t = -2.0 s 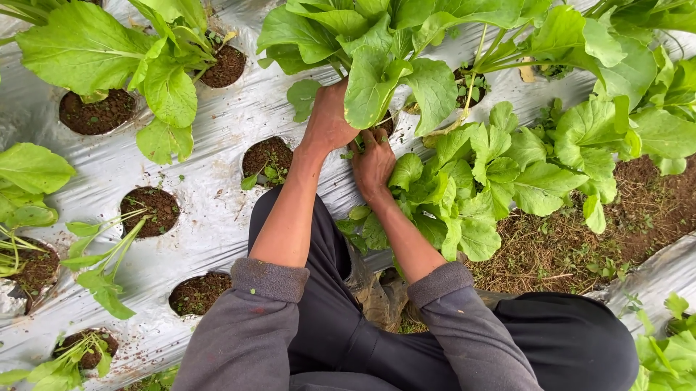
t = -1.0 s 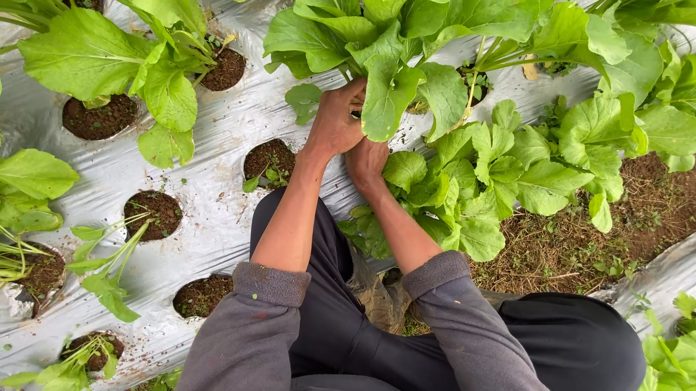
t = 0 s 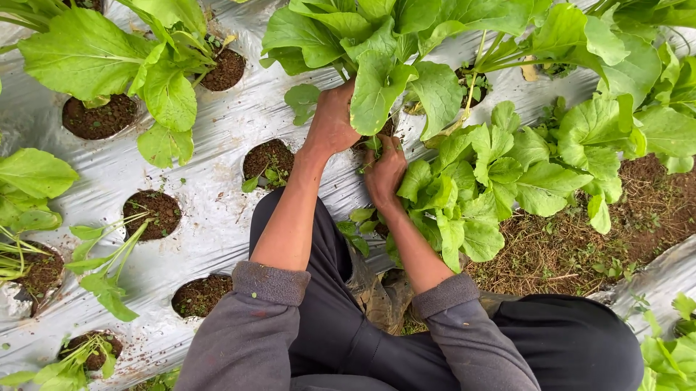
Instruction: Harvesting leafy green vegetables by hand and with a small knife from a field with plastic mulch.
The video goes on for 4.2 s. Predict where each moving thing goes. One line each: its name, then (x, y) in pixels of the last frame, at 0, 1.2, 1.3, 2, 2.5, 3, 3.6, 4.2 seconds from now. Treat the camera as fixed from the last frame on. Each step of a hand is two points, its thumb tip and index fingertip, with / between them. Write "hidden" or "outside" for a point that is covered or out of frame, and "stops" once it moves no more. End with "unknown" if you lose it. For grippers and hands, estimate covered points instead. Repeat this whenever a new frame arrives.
large leafy green plant: (372, 46) (373, 45) (372, 45) (374, 40) (352, 54) (407, 35) (443, 35) (448, 32)
bunch of small weeds: (372, 149) (412, 148) (415, 148) (375, 151) (369, 153) (363, 155) (344, 103) (343, 141)
left hand: (392, 106)/(383, 86) (392, 109)/(385, 83) (391, 109)/(385, 82) (387, 108)/(380, 74) (378, 141)/(351, 123) (419, 112)/(379, 76) (435, 118)/(397, 68) (437, 119)/(404, 68)
right hand: (370, 147)/(375, 138) (413, 144)/(409, 137) (420, 146)/(416, 135) (372, 148)/(379, 139) (365, 145)/(371, 137) (352, 142)/(359, 136) (340, 113)/(364, 87) (342, 134)/(337, 129)

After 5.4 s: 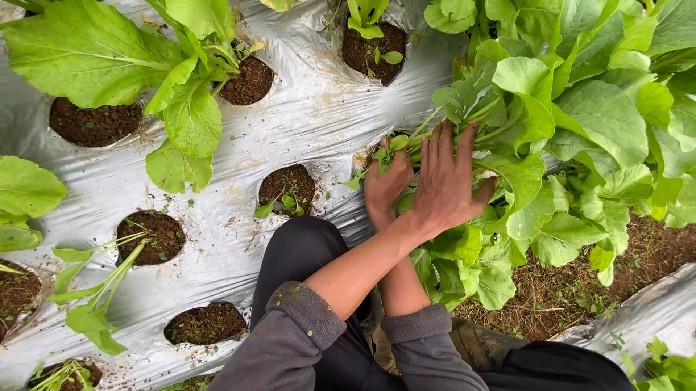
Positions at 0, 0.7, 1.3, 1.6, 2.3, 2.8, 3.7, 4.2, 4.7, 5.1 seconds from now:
large leafy green plant: (549, 103) (551, 103) (550, 99) (541, 106) (458, 122) stops
bunch of small weeds: (386, 152) (378, 153) (384, 183) (375, 169) (391, 195) (397, 184) (393, 198) (392, 206) (404, 209) (373, 206)
left hand: (494, 180)/(472, 123) (493, 181)/(473, 123) (490, 180)/(471, 124) (479, 184)/(463, 128) (389, 144)/(377, 113) (368, 161)/(370, 157) (372, 211)/(376, 186) (385, 221)/(394, 208) (287, 192)/(271, 201) (274, 180)/(275, 184)
right hand: (386, 155)/(393, 143) (380, 159)/(396, 142) (395, 156)/(395, 145) (382, 171)/(383, 165) (389, 184)/(389, 176) (429, 177)/(405, 178) (399, 178)/(399, 177) (392, 187)/(398, 181) (435, 190)/(411, 195) (381, 185)/(367, 198)

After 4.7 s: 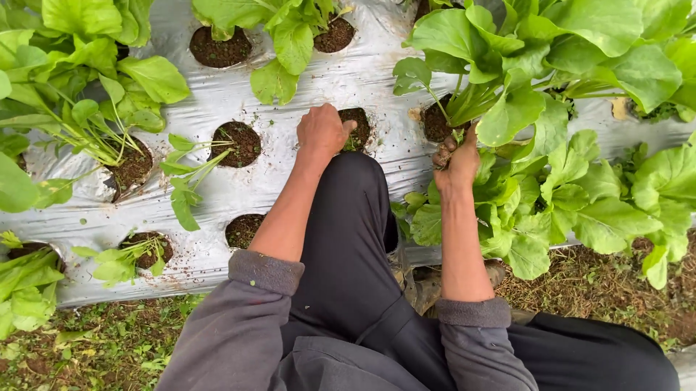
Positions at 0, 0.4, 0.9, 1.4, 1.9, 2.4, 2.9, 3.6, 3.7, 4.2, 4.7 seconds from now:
bunch of small weeds: (448, 147) (421, 139) (356, 129) (354, 138) (360, 130) (383, 104) (381, 116) (391, 126) (414, 133) (545, 188) hidden
left hand: (350, 121)/(335, 129) (339, 118)/(340, 122) (301, 108)/(301, 107) (306, 111)/(301, 106) (309, 110)/(299, 103) (309, 112)/(299, 105) (308, 112)/(299, 105) (312, 115)/(302, 108) (313, 116)/(305, 109) (314, 116)/(305, 110) (487, 184)/(480, 156)
right hand: (479, 131)/(457, 134) (431, 119)/(417, 132) (355, 133)/(347, 115) (355, 146)/(352, 133) (364, 134)/(357, 122) (372, 101)/(365, 107) (373, 107)/(369, 113) (385, 117)/(387, 127) (405, 132)/(418, 137) (541, 201)/(532, 181) (504, 250)/(499, 243)

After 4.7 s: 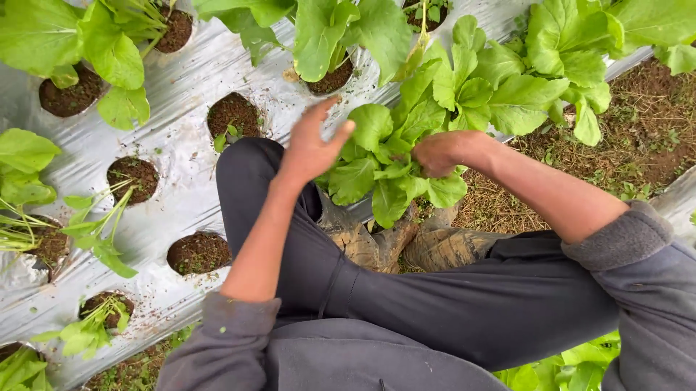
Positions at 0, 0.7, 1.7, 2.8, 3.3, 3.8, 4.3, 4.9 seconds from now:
bunch of small weeds: hidden hidden hidden (457, 16) (476, 12) (448, 28) outside hidden
left hand: (351, 122)/(339, 96) (422, 51)/(420, 27) (439, 104)/(451, 77) (420, 56)/(416, 50) (420, 54)/(411, 43) (423, 53)/(408, 37) (449, 25)/(443, 27) (414, 9)/outside
right hand: (428, 174)/(425, 168) (454, 52)/(450, 36) outside (449, 40)/outside outside (443, 1)/(429, 17) outside outside

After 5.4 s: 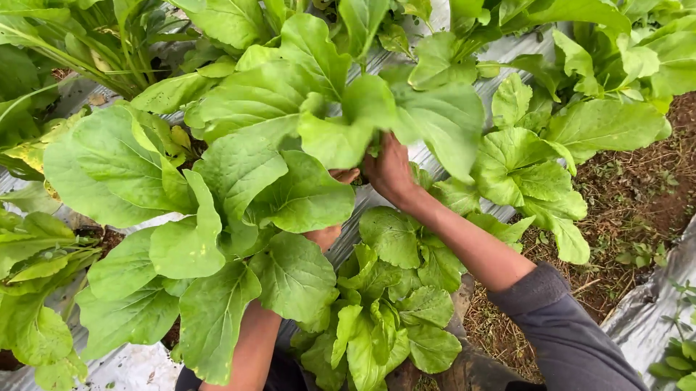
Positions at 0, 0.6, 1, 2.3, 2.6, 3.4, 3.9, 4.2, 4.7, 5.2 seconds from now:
large leafy green plant: (201, 228) (166, 252) (132, 266) (137, 252) stops
long-stemmed leafy green plant: (337, 98) (271, 125) (254, 132) (249, 125) stops
bunch of small weeds: hidden (396, 135) (365, 163) (400, 136) (382, 155) (372, 158) (384, 151) (375, 163) (377, 155) (396, 135)
left hand: (306, 212)/(292, 191) (309, 191)/(301, 149) (293, 187)/(295, 136) (297, 195)/(291, 134) stops
right hand: (363, 141)/(372, 113) (383, 136)/(379, 130) (369, 181)/(364, 170) (386, 151)/(379, 136) (394, 157)/(379, 153) (385, 162)/(378, 159) (373, 156)/(374, 152) (382, 170)/(376, 167) (368, 153)/(365, 150) (377, 143)/(377, 140)

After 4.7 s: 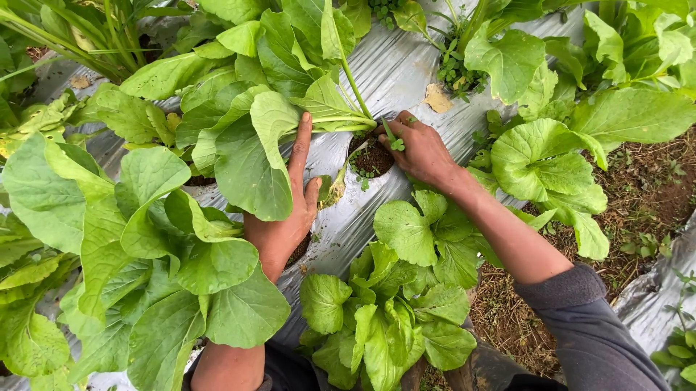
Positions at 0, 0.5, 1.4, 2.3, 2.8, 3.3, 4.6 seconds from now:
bunch of small weeds: (395, 141) (416, 120) (384, 137) (386, 144) (368, 160) (425, 124) (383, 154)
wilted yellow leaf: (334, 190) (334, 190) (334, 190) (334, 190) (348, 203) (366, 145) hidden
right hand: (385, 140)/(382, 136) (396, 129)/(396, 126) (366, 134)/(367, 143) (371, 145)/(377, 145) (391, 156)/(369, 153) (392, 125)/(394, 131) (373, 162)/(380, 159)

